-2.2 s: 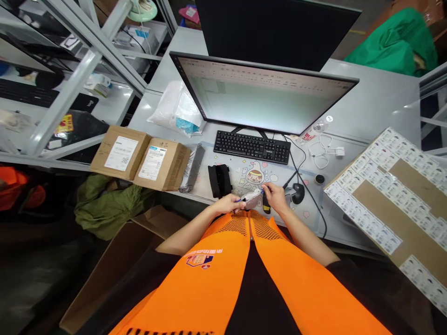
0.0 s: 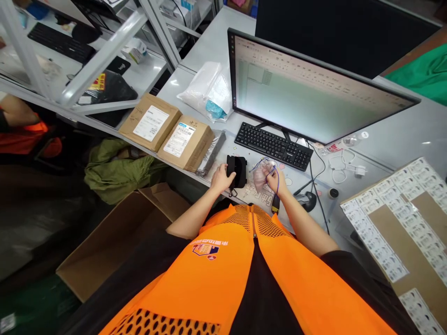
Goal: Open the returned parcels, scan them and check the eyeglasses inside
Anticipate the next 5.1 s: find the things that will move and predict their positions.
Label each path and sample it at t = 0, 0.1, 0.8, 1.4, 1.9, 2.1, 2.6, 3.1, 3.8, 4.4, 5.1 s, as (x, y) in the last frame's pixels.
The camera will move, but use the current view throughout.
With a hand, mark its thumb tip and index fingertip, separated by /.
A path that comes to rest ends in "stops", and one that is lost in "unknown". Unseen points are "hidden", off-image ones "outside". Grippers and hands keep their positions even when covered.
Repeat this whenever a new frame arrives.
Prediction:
eyeglasses in clear plastic bag: (264, 173) (259, 170) (239, 173) (241, 168) (239, 172) (240, 171) (239, 174) (239, 175) (238, 174) (240, 174) (245, 175)
left hand: (236, 173)/(231, 167) (236, 178)/(226, 165) (232, 183)/(229, 172) (233, 182)/(231, 171) (230, 184)/(227, 176) (234, 183)/(229, 170) (236, 181)/(229, 166) (235, 181)/(230, 167) (234, 186)/(230, 170) (235, 179)/(232, 173) (230, 166)/(245, 172)
right hand: (262, 171)/(262, 171) (259, 165)/(260, 161) (235, 178)/(239, 169) (241, 178)/(245, 164) (238, 186)/(237, 184) (244, 180)/(239, 181) (239, 163)/(233, 160) (242, 162)/(235, 161) (245, 180)/(241, 179) (241, 183)/(239, 175) (244, 179)/(236, 178)

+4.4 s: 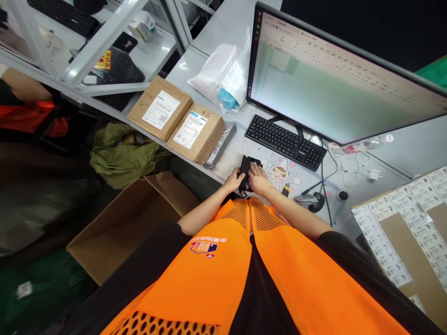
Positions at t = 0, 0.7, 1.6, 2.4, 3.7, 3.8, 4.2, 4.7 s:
black zippered glasses case: (249, 173) (254, 170) (254, 172) (255, 171) (239, 162) (239, 163) (221, 166) (187, 195)
eyeglasses in clear plastic bag: (251, 170) (256, 172) hidden (256, 188) hidden hidden hidden hidden
left hand: (243, 174)/(240, 167) (241, 161)/(255, 168) unknown
right hand: (250, 179)/(247, 170) (258, 177)/(249, 175) (272, 176)/(258, 172) (267, 171)/(260, 157) (245, 186)/(248, 188) (244, 186)/(246, 190) (225, 188)/(236, 198) (207, 202)/(219, 199)

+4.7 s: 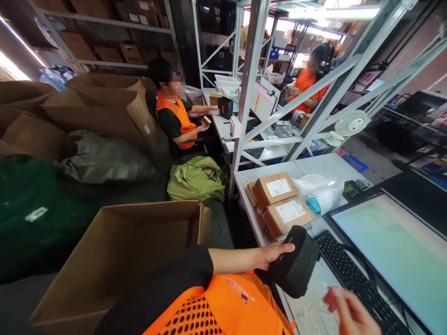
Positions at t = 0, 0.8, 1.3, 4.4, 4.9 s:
black zippered glasses case: (295, 262) (289, 284) (290, 287) (293, 228) (297, 228)
left hand: (294, 251)/(301, 251) (290, 274)/(298, 277) (290, 276)/(300, 278) (280, 208)/(297, 216) (281, 209)/(300, 219)
right hand: (328, 286)/(323, 291) (316, 270)/(308, 266) (318, 269)/(308, 258) (300, 263)/(297, 272) (305, 261)/(300, 274)

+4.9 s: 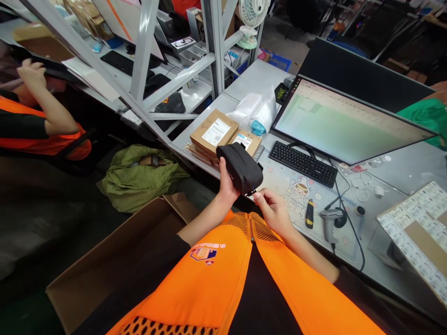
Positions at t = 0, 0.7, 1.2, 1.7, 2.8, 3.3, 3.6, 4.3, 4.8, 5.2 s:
black zippered glasses case: (240, 167) (245, 171) (242, 170) (261, 187) (268, 205) (279, 188) (257, 152) (220, 102) stops
left hand: (221, 158)/(243, 155) (226, 160)/(248, 159) (223, 158)/(247, 157) (254, 183)/(265, 169) (278, 195)/(276, 191) (291, 175)/(281, 172) (277, 150)/(268, 134) (218, 99)/(212, 93) (215, 99)/(210, 92) (207, 125)/(209, 129)
right hand: (255, 194)/(256, 204) (252, 205)/(254, 209) (262, 199)/(259, 200) (277, 165)/(277, 169) (278, 201)/(280, 196) (300, 183)/(293, 175) (271, 164)/(283, 139) (256, 143)/(259, 139) (254, 152)/(258, 157) (242, 147)/(247, 150)

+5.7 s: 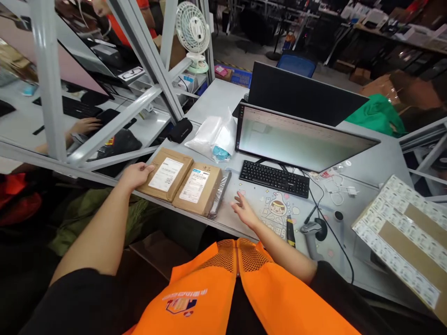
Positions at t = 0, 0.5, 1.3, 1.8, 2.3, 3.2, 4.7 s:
small cardboard parcel with white label: (166, 174) (182, 179) (264, 213) (261, 212) (263, 213) (253, 210) (252, 209)
gray barcode scanner: (311, 235) (314, 231) (296, 224) (304, 219) (307, 231) stops
yellow and black utility knife: (290, 231) (290, 231) (290, 231) (290, 231) (290, 231) (291, 236) (277, 230)
left hand: (154, 169)/(149, 174) (175, 181)/(169, 174) (251, 189)/(251, 191) (251, 209)/(237, 202) (255, 206)/(239, 194) (240, 224)/(238, 214) (241, 192)/(239, 192)
right hand: (231, 203)/(236, 192) (313, 239)/(320, 233) (297, 237)/(295, 228) (298, 223)/(302, 220) (295, 210)/(301, 200) (287, 217)/(289, 211) (277, 225)/(272, 218)

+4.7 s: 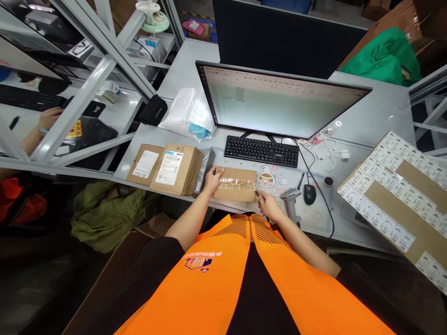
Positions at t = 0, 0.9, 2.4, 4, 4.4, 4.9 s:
small cardboard parcel with white label: (235, 184) (238, 194) (243, 203) (240, 198) (242, 198) (238, 203)
yellow and black utility knife: (262, 201) (269, 200) (264, 220) hidden (270, 200) (272, 211)
left hand: (222, 169)/(221, 170) (234, 183)/(231, 168) (228, 186)/(229, 183) (233, 197)/(239, 182) (236, 192)/(238, 187) (230, 173)/(227, 172)
right hand: (260, 197)/(256, 191) (261, 189)/(263, 182) (259, 214)/(263, 206) unknown

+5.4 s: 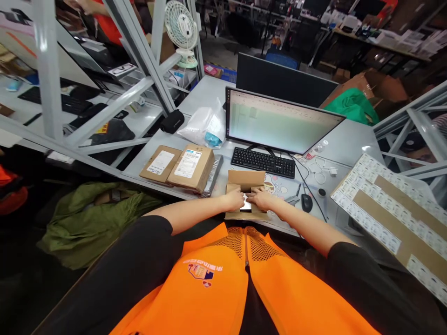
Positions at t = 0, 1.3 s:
small cardboard parcel with white label: (246, 195) (273, 215)
left hand: (243, 208)/(240, 209) (244, 189)/(243, 188)

